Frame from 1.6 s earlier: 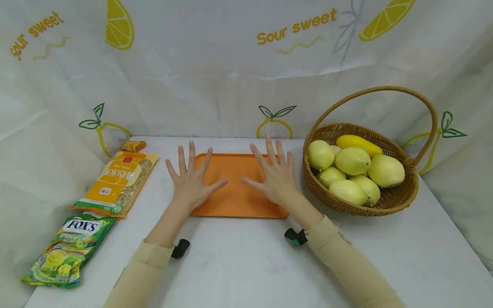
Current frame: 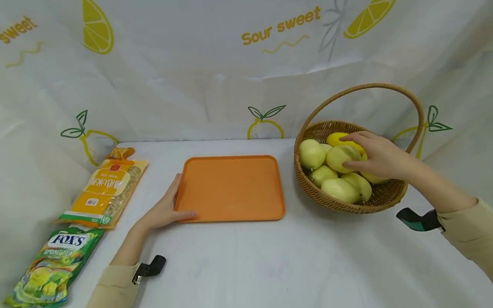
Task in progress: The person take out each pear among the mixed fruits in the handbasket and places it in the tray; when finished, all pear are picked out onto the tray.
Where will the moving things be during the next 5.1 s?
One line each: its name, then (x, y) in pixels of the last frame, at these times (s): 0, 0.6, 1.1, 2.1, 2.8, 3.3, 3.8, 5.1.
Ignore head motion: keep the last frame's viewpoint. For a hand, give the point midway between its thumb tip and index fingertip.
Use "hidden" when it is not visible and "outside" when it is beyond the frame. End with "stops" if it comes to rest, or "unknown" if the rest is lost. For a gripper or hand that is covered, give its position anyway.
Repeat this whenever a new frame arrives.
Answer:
pale yellow-green pear: (343, 159) (342, 159) (341, 159) (338, 162) (322, 156) (298, 158) (265, 166) (221, 173)
right hand: (348, 152) (346, 160) (343, 160) (343, 157) (332, 152) (304, 153) (272, 162) (224, 169)

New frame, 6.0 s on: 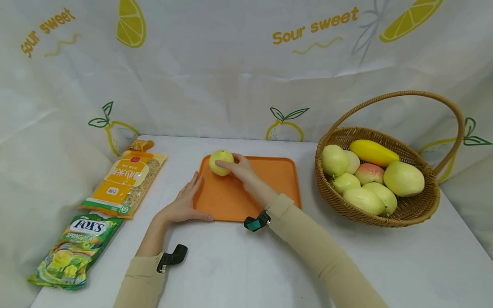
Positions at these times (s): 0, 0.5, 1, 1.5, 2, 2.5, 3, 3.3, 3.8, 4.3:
right hand: (228, 158) (226, 158) (223, 161) (226, 163) (233, 168) (247, 177) (260, 185) (267, 188) (286, 188) (321, 173)

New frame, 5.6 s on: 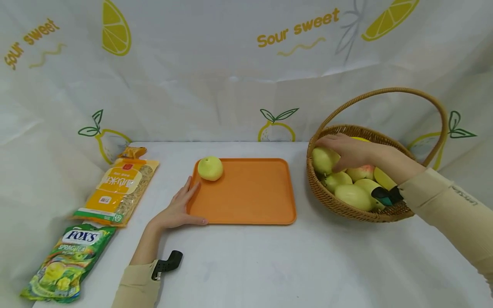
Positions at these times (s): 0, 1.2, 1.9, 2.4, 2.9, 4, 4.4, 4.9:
pale yellow-green pear: (324, 159) (335, 160) (339, 162) (328, 164) (310, 166) (272, 179) (265, 180) (258, 177)
right hand: (330, 158) (337, 162) (342, 159) (333, 160) (310, 165) (275, 176) (268, 177) (262, 173)

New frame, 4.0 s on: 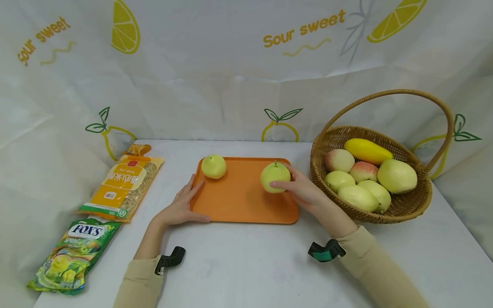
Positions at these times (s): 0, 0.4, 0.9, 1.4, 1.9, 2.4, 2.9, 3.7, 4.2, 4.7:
pale yellow-green pear: (275, 178) (268, 179) (261, 176) (254, 172) (251, 169) (247, 166) stops
right hand: (278, 175) (272, 176) (266, 172) (259, 169) (255, 165) (252, 162) (251, 161) (252, 166) (255, 166) (267, 175)

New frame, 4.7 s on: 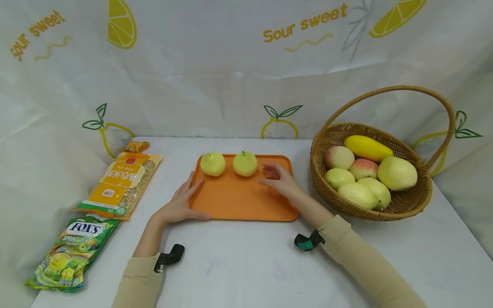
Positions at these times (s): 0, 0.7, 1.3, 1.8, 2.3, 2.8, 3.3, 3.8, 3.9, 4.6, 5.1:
pale yellow-green pear: (358, 196) (358, 196) (358, 196) (358, 196) (358, 196) (358, 196) (356, 194) (356, 193) (356, 192) (354, 183) (348, 171)
right hand: (267, 172) (278, 193) (297, 201) (328, 188) (355, 183) (362, 192) (363, 196) (363, 195) (362, 194) (359, 181) (359, 166)

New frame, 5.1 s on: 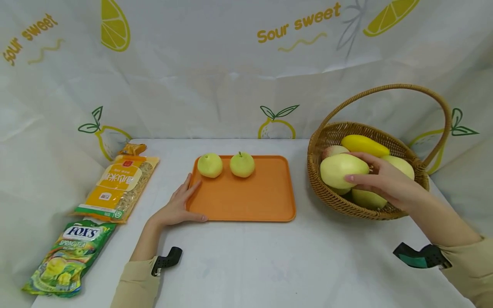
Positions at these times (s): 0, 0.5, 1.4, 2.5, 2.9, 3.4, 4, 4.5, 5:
pale yellow-green pear: (344, 171) (333, 166) (287, 173) (271, 182) (272, 178) (272, 173) (273, 167) stops
right hand: (355, 165) (344, 160) (295, 168) (281, 176) (280, 173) (280, 167) (279, 161) (278, 159) (278, 157)

